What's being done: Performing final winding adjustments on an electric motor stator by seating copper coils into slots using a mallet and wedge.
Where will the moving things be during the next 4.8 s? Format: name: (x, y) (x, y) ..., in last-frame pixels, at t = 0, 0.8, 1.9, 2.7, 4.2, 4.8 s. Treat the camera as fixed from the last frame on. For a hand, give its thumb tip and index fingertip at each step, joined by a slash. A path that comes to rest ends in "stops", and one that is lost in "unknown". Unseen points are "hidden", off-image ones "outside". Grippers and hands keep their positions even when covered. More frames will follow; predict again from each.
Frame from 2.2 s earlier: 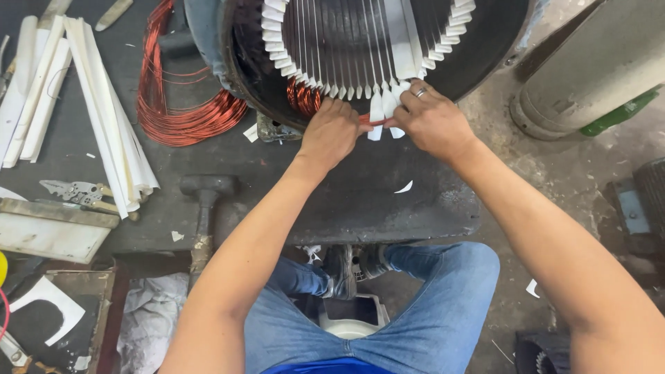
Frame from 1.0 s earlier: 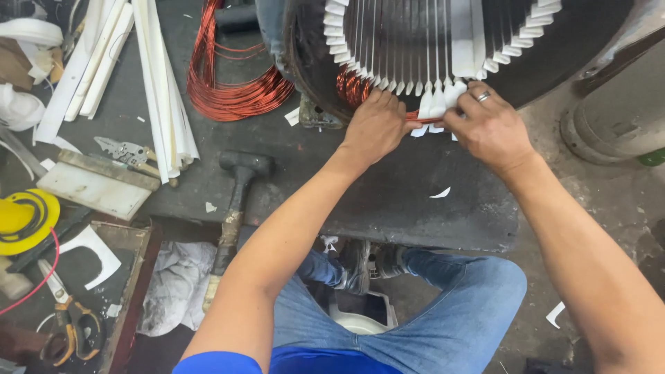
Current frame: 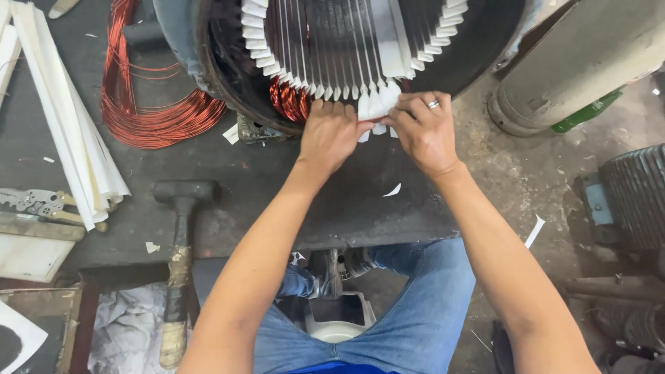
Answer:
black rubber mallet with taped handle: (181, 255) (181, 255) (486, 193) (413, 151) (363, 146) (366, 176)
left hand: (374, 124)/(347, 122) (374, 122)/(345, 121) (376, 121)/(345, 124) (375, 122)/(347, 117) (366, 164)/(368, 120) (366, 164)/(364, 130)
right hand: (380, 119)/(389, 116) (246, 308)/(239, 303) (482, 247)/(493, 189) (421, 179)/(428, 147) (357, 177)/(340, 188) (384, 206)/(375, 172)

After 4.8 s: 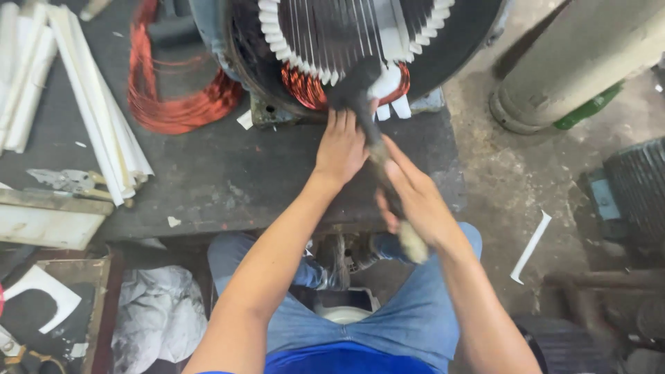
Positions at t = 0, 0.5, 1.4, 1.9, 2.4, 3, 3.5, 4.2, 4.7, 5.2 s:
black rubber mallet with taped handle: (375, 145) (435, 172) (455, 175) stops
left hand: (374, 143)/(372, 109) (367, 135)/(363, 99) (369, 113)/(353, 105) (370, 109)/(352, 101) (371, 107)/(351, 102) (372, 106)/(353, 106) (367, 110)/(351, 98) (362, 114)/(347, 102) (361, 106)/(352, 104) (360, 114)/(350, 99)
right hand: (393, 165)/(384, 138) (429, 170)/(426, 151) (379, 104)/(385, 110) (375, 107)/(383, 108) (375, 101)/(384, 105) (377, 100)/(384, 106) (372, 103)/(380, 99) (370, 103)/(377, 97) (375, 100)/(382, 103) (370, 104)/(379, 99)

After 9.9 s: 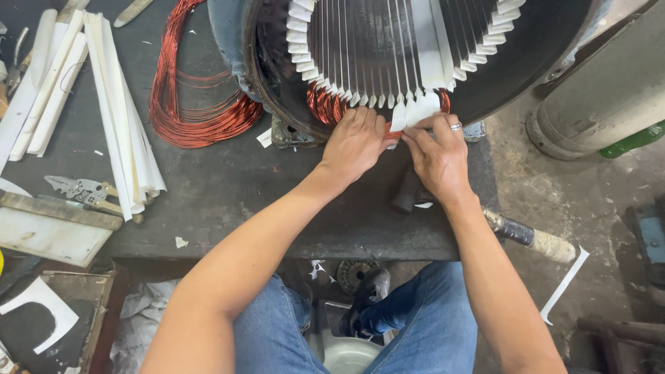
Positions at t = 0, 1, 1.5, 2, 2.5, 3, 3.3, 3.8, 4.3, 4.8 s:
right hand: (405, 134)/(409, 132) (405, 133)/(408, 132) (406, 134)/(408, 132) (406, 133)/(409, 132) (402, 136)/(406, 129) (393, 138)/(404, 132) (394, 135)/(407, 133) (397, 132)/(410, 130) stops

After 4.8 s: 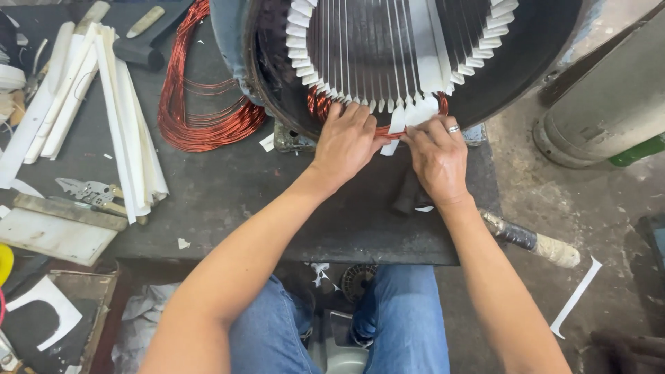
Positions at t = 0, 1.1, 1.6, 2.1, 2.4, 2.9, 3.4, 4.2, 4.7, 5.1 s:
black rubber mallet with taped handle: (487, 222) (487, 222) (482, 217) (477, 238) (431, 196) (376, 187) (434, 176) (452, 198) stops
left hand: (388, 142)/(368, 127) (390, 157)/(391, 128) (419, 182)/(423, 140) (413, 183)/(415, 141) (406, 195)/(410, 149) (399, 197)/(415, 147) (376, 167)/(373, 123) (399, 145)/(378, 137) (409, 142)/(383, 135) (408, 144)/(381, 135)
right hand: (401, 134)/(409, 131) (402, 134)/(407, 130) (440, 197)/(441, 181) (483, 250)/(484, 251) (418, 213)/(409, 199) (378, 189)/(372, 176) (443, 201)/(439, 170) (446, 131)/(453, 118) (439, 117)/(444, 121) (445, 120)/(442, 121)

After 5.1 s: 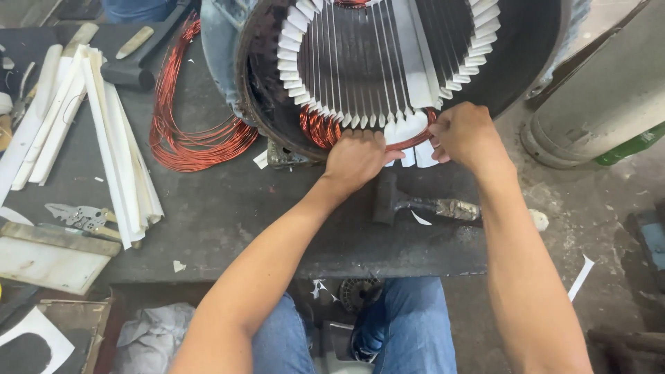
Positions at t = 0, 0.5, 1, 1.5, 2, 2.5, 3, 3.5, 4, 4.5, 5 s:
right hand: (434, 132)/(432, 133) (432, 129)/(430, 137) (431, 134)/(433, 117) (422, 147)/(433, 115) (423, 150)/(435, 114) (428, 145)/(435, 114) stops

